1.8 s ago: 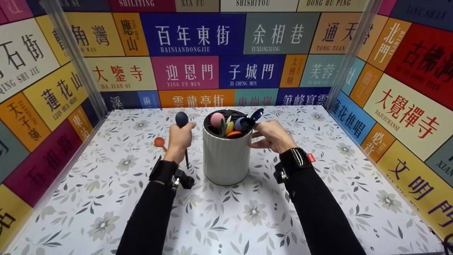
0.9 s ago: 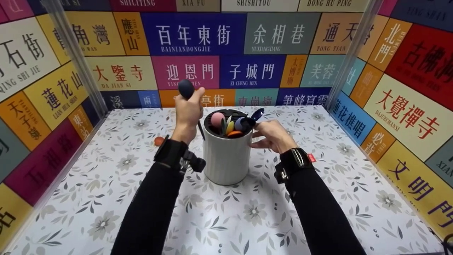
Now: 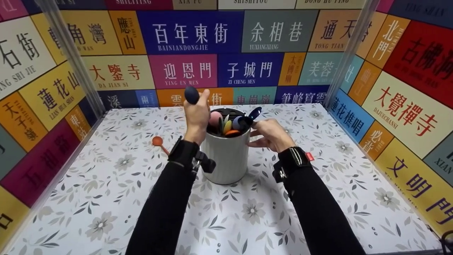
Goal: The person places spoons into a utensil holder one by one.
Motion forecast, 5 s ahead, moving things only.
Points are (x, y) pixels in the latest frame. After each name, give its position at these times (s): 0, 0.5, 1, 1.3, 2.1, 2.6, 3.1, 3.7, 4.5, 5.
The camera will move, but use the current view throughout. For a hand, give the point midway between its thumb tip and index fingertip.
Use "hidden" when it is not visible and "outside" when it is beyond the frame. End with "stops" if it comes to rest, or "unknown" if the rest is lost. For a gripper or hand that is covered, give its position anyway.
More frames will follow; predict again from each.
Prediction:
dark navy long-handled spoon: (192, 95) (199, 100) (203, 112) (206, 119) stops
orange long-handled spoon: (158, 142) (158, 142) (158, 142) (158, 142) (158, 142) (158, 142) (158, 142) (157, 142) (177, 155) (172, 148)
left hand: (210, 93) (217, 97) (209, 82) (199, 87) (176, 106) (172, 121) (172, 145) (173, 155) (174, 161) (174, 159)

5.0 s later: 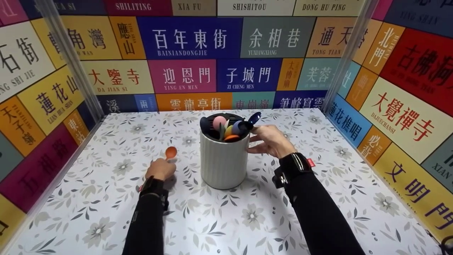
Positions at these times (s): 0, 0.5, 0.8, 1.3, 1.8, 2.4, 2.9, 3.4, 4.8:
orange long-handled spoon: (171, 153) (174, 139) (174, 137) (172, 130) (175, 107) (179, 83) (195, 84) (205, 99) (210, 107)
left hand: (172, 164) (179, 152) (183, 145) (189, 133) (194, 113) (202, 89) (216, 91) (222, 105) (228, 106)

